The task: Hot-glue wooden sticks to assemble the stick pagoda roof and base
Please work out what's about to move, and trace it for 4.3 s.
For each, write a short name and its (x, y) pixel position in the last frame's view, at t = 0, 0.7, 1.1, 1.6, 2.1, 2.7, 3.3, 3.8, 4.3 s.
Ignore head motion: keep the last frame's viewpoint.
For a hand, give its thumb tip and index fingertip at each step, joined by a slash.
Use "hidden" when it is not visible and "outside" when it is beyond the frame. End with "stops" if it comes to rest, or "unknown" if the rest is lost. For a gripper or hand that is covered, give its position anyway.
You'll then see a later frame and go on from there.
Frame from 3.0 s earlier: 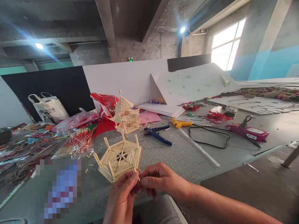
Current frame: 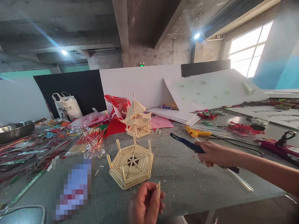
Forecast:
blue-handled cutting pliers: (199, 149) (192, 172) (189, 172) (189, 173) (189, 170) (183, 146) (172, 128) (182, 133) (177, 144)
bunch of short wooden sticks: (159, 188) (162, 162) (162, 160) (160, 161) (160, 158) (154, 137) (147, 116) (165, 155) (166, 162)
left hand: (161, 185)/(162, 189) (163, 162)/(163, 166) (163, 164)/(161, 162) (163, 164)/(159, 156) (162, 162)/(156, 152) (157, 137)/(154, 128) (153, 126)/(150, 120) (166, 157)/(163, 154) (166, 161)/(165, 160)
right hand: (201, 159)/(199, 160) (203, 185)/(197, 180) (200, 185)/(193, 178) (201, 186)/(196, 182) (196, 179)/(198, 182) (180, 155)/(187, 157) (164, 135)/(176, 139) (173, 143)/(174, 144) (169, 164)/(170, 157)

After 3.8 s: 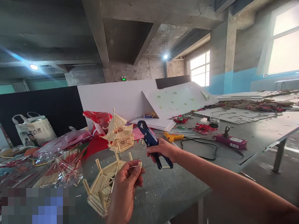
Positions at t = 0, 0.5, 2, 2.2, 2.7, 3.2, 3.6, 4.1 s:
blue-handled cutting pliers: (151, 141) (145, 152) (147, 145) (156, 146) (157, 179) (154, 179) stops
bunch of short wooden sticks: (140, 165) (141, 171) (124, 200) (129, 195) (135, 180) (132, 180) stops
left hand: (141, 166)/(139, 164) (141, 170)/(142, 169) (126, 200)/(128, 200) (131, 194)/(133, 198) (139, 179)/(136, 181) (136, 179)/(132, 182) (133, 178)/(130, 182) (133, 178)/(130, 183)
right hand: (147, 151)/(149, 152) (142, 172)/(145, 166) (144, 152)/(151, 149) (151, 150)/(159, 156) (160, 191)/(160, 180) (159, 192)/(159, 182) (156, 193)/(159, 184) (155, 191)/(158, 184)

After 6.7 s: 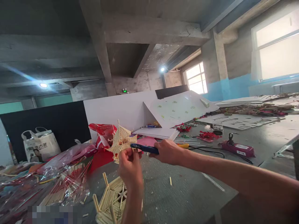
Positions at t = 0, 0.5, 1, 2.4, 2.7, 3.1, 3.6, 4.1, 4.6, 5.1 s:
blue-handled cutting pliers: (150, 149) (142, 138) (143, 143) (140, 142) (138, 139) (138, 137) (141, 140) (151, 121) (140, 135) (141, 136)
bunch of short wooden sticks: (134, 150) (125, 140) (126, 144) hidden (122, 140) (121, 140) (123, 141) (119, 141) (135, 154) (134, 165)
left hand: (135, 150)/(132, 152) (127, 139)/(124, 139) (127, 143)/(125, 144) unknown
right hand: (150, 156)/(157, 151) (139, 149)/(149, 145) (140, 152)/(151, 150) (136, 151)/(148, 149) (136, 148)/(146, 145) (137, 145)/(146, 141) (139, 147)/(146, 141) (143, 122)/(148, 128) (136, 151)/(140, 147) (136, 150)/(140, 145)

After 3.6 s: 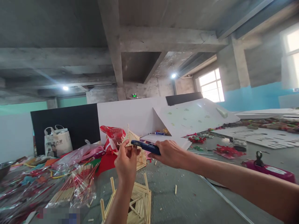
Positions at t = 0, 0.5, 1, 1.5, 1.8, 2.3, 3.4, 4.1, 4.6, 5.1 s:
blue-handled cutting pliers: (151, 148) (162, 129) (152, 143) (153, 144) (152, 153) (149, 158) (154, 181) (153, 181) stops
bunch of short wooden sticks: (134, 147) (130, 146) (146, 163) (145, 175) (149, 174) (145, 177) (134, 184) stops
left hand: (135, 147)/(129, 140) (134, 148)/(131, 144) (149, 166)/(145, 159) (145, 178)/(145, 172) (146, 176)/(149, 180) (146, 179)/(146, 186) (138, 180)/(135, 187) unknown
right hand: (149, 155)/(157, 150) (154, 128)/(159, 135) (148, 160)/(151, 155) (148, 159)/(151, 153) (148, 171)/(150, 164) (147, 174)/(151, 169) (161, 190)/(161, 185) stops

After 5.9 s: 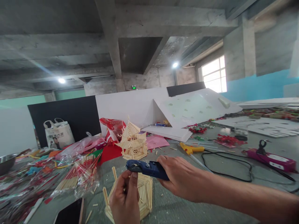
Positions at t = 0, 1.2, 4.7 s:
blue-handled cutting pliers: (153, 170) (149, 165) (139, 140)
bunch of short wooden sticks: hidden (129, 165) (122, 142)
right hand: (162, 177)/(163, 174) (150, 175)/(159, 168) (137, 147)/(147, 140)

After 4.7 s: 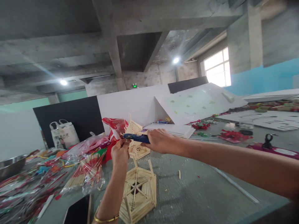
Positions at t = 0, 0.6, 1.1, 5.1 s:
blue-handled cutting pliers: (142, 138) (142, 137) (142, 140) (163, 150)
right hand: (139, 145)/(149, 138) (140, 144)/(149, 138) (144, 145)/(149, 138) (136, 158)/(134, 154)

